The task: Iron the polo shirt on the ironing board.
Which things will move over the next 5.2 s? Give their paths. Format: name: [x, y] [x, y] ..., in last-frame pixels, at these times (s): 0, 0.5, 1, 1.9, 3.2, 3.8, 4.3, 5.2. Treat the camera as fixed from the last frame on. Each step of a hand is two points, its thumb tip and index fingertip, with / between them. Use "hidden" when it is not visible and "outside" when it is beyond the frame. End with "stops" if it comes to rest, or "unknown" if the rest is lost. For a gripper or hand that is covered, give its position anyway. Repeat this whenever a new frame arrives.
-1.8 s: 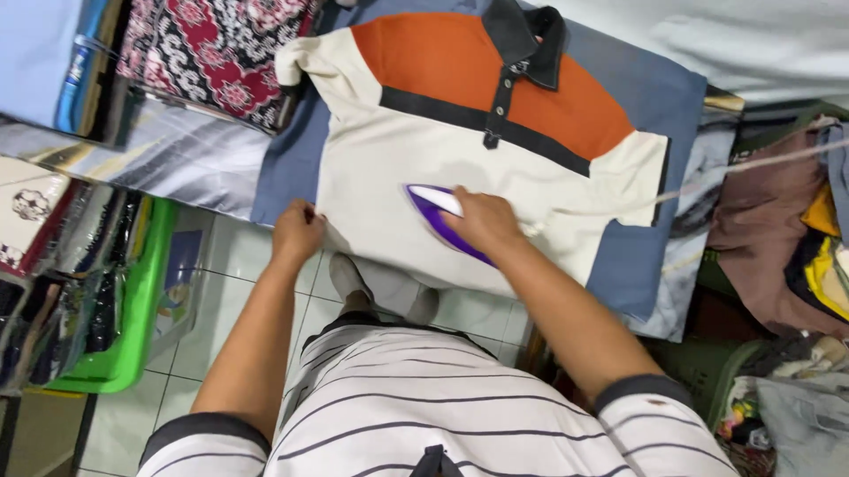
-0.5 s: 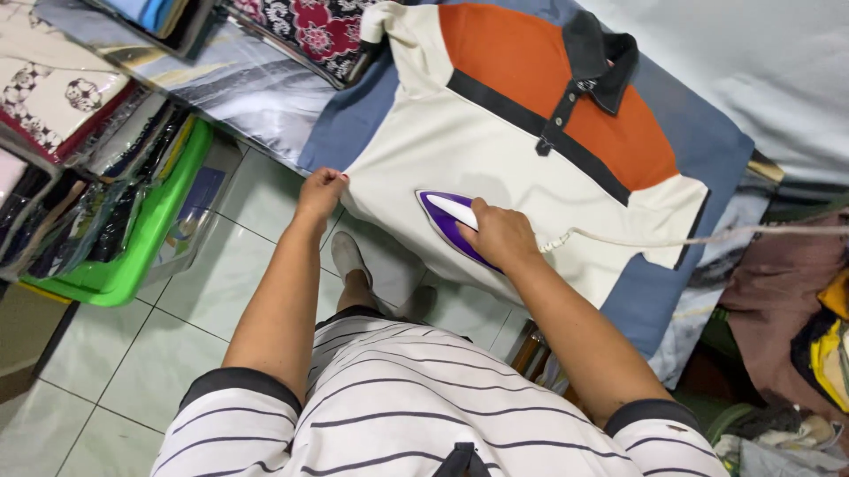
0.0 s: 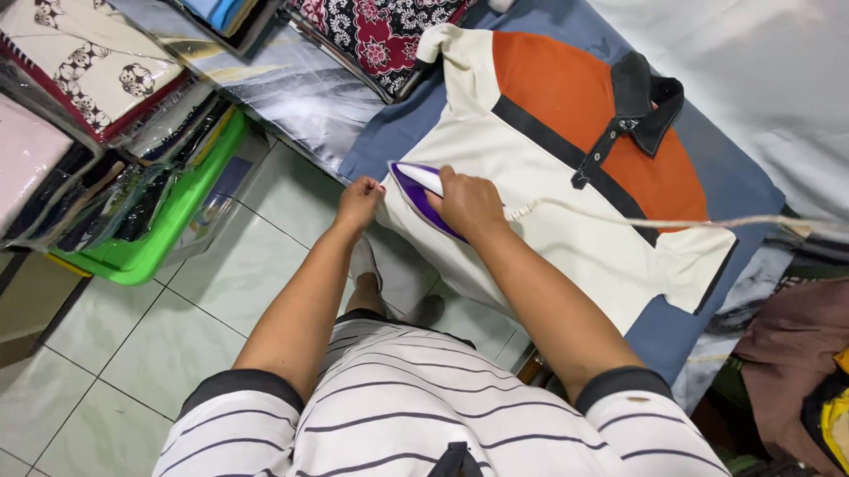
purple and white iron: [435, 200] [512, 236] [639, 323] [467, 162] [512, 200] [592, 258] [610, 325] [494, 253]
cream and orange polo shirt: [544, 192] [556, 191] [555, 199] [569, 193] [548, 219] [554, 206] stops
left hand: [383, 187]/[381, 190] [381, 182]/[378, 184] [376, 168]/[371, 171] [414, 181]/[396, 173] [441, 115]/[438, 105] [468, 203]/[459, 155] [426, 191]/[409, 167] [383, 199]/[374, 182]
right hand: [428, 195]/[449, 182] [508, 229]/[528, 208] [650, 307]/[668, 303] [465, 154]/[484, 143] [509, 193]/[529, 184] [594, 251]/[616, 239] [615, 323]/[628, 315] [488, 253]/[502, 235]

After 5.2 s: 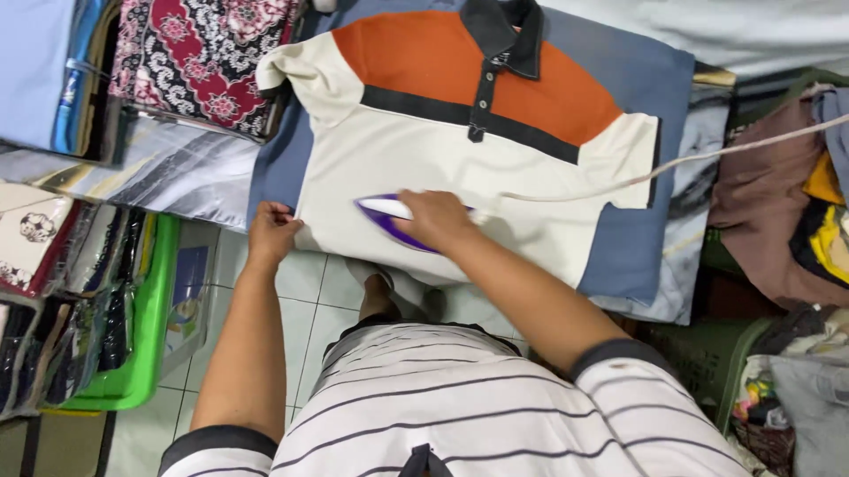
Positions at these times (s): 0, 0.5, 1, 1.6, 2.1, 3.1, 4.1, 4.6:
purple and white iron: [409, 223] [591, 271] [468, 242] [504, 231] [703, 281] [710, 224] stops
cream and orange polo shirt: [464, 152] [454, 155] [473, 149] [481, 154] [476, 173] [484, 163] [497, 128] [505, 120]
left hand: [301, 221]/[285, 210] [291, 214]/[277, 204] [315, 220]/[303, 209] [314, 208]/[312, 202] [342, 169]/[323, 157] [332, 100]/[334, 93] [352, 139]/[335, 124] [357, 198]/[342, 189]
right hand: [396, 225]/[403, 203] [575, 259]/[587, 241] [450, 238]/[457, 219] [461, 221]/[472, 201] [647, 250]/[667, 251] [644, 176]/[649, 165] [575, 202]/[576, 191] [591, 244]/[588, 233]

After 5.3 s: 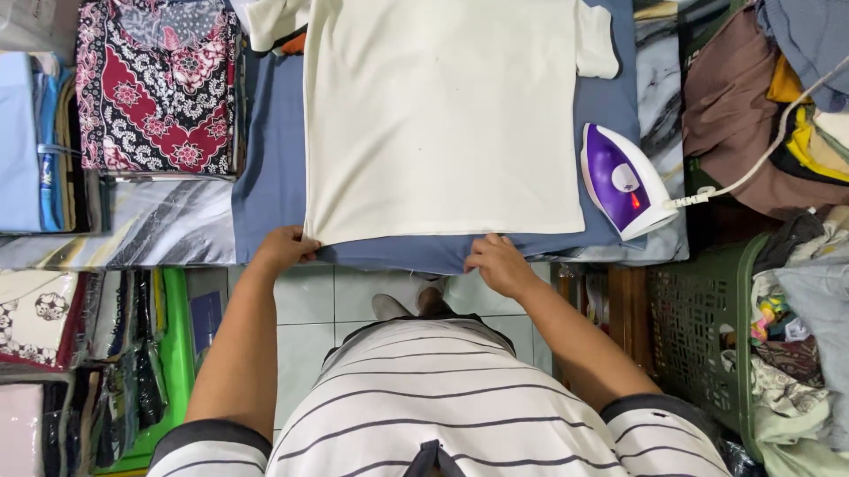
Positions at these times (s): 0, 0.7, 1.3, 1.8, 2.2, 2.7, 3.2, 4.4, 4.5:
purple and white iron: [624, 182] [624, 182] [594, 173] [570, 150] [481, 203] [483, 250] [434, 257] [304, 280] [341, 276]
cream and orange polo shirt: [442, 113] [438, 116] [393, 128] [393, 128] [393, 128] [374, 150] [374, 160] [365, 169] [365, 173]
left hand: [318, 243]/[317, 243] [311, 227]/[304, 232] [361, 196]/[341, 169] [530, 250]/[531, 204] [431, 249]/[436, 239] [278, 238]/[262, 239] [276, 246]/[274, 251] [291, 260]/[283, 259] [286, 257]/[280, 255]
right hand: [484, 263]/[467, 266] [568, 232]/[564, 226] [581, 201]/[596, 168] [585, 148]/[609, 141] [488, 197]/[505, 172] [505, 240]/[525, 225] [459, 243]/[478, 226] [338, 259]/[349, 237] [374, 255]/[386, 233]

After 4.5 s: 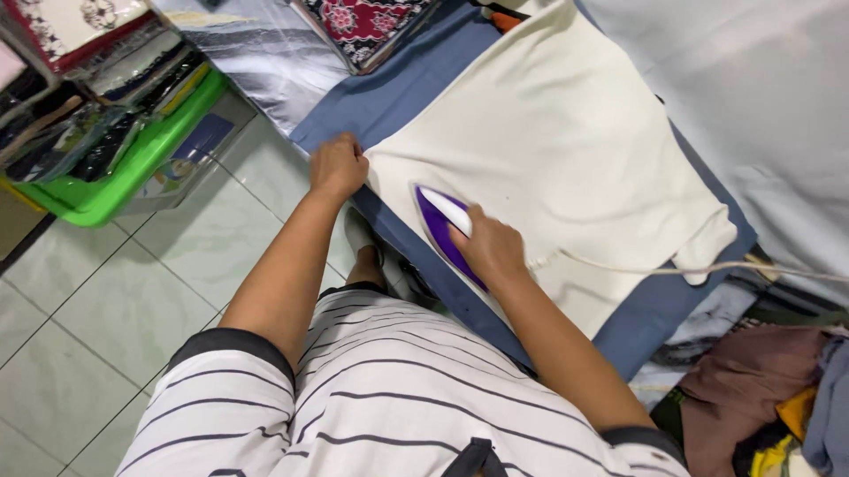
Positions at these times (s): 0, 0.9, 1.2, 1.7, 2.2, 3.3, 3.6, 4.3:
purple and white iron: [454, 235] [505, 247] [448, 184] [520, 239] [596, 304] [561, 205] [635, 303] [493, 116]
cream and orange polo shirt: [544, 172] [533, 178] [538, 179] [537, 172] [547, 178] [547, 179] [565, 184] [568, 187]
left hand: [361, 155]/[356, 148] [400, 123]/[394, 125] [391, 134]/[391, 131] [395, 107]/[395, 106] [450, 80]/[440, 75] [446, 90]/[438, 85] [448, 89]/[441, 86] [422, 137]/[412, 130]
right hand: [450, 229]/[472, 220] [504, 245]/[528, 244] [444, 175]/[468, 171] [522, 232]/[544, 223] [602, 299]/[626, 302] [575, 193]/[600, 185] [652, 293]/[670, 299] [496, 106]/[518, 86]

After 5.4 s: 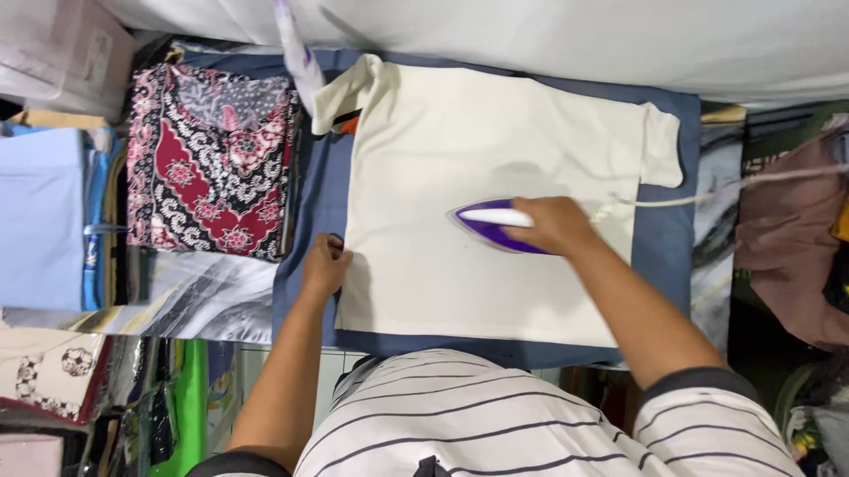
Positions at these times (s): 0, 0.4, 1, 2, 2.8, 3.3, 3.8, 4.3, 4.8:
purple and white iron: [508, 225] [366, 224] [628, 282] [384, 264] [566, 291] [371, 267] [559, 252] [604, 221] [406, 177]
left hand: [350, 255]/[337, 246] [347, 255]/[330, 247] [336, 251]/[321, 243] [332, 282]/[326, 279] [336, 281]/[326, 276] [347, 278]/[330, 275] [397, 269]/[388, 231] [398, 276]/[372, 237] [395, 278]/[366, 238]
right hand: [506, 232]/[513, 214] [356, 234]/[364, 213] [627, 269]/[647, 262] [374, 265]/[383, 242] [563, 288]/[572, 265] [363, 268]/[371, 248] [559, 242]/[577, 233] [600, 213]/[619, 201] [397, 179]/[403, 154]

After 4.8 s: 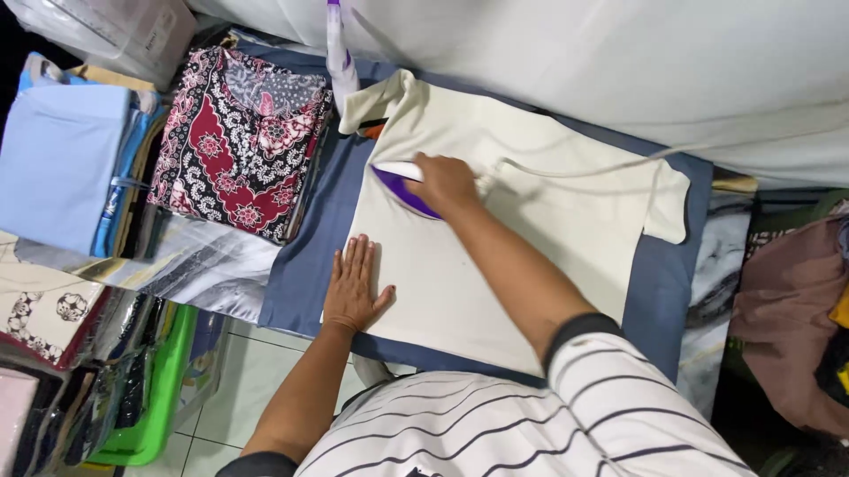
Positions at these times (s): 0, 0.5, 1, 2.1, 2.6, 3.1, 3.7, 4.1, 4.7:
purple and white iron: [417, 187] [544, 226] [559, 245] [634, 317] [453, 256] [463, 256] [700, 316] [718, 316] [718, 316]
cream and orange polo shirt: [497, 225] [497, 225] [497, 225] [497, 225] [514, 227] [522, 230] [520, 237] [512, 237] [512, 232]
left hand: [390, 284]/[368, 240] [390, 282]/[369, 239] [389, 280]/[369, 241] [376, 275]/[363, 254] [358, 278]/[347, 265] [362, 277]/[353, 265] [371, 265]/[350, 248] [368, 256]/[352, 238] [360, 267]/[351, 250]
right hand: [407, 187]/[417, 164] [535, 223]/[553, 195] [551, 245]/[567, 221] [637, 294]/[657, 297] [442, 250]/[451, 230] [445, 244]/[459, 228] [699, 291]/[726, 299] [638, 293]/[647, 295] [622, 337]/[635, 330]

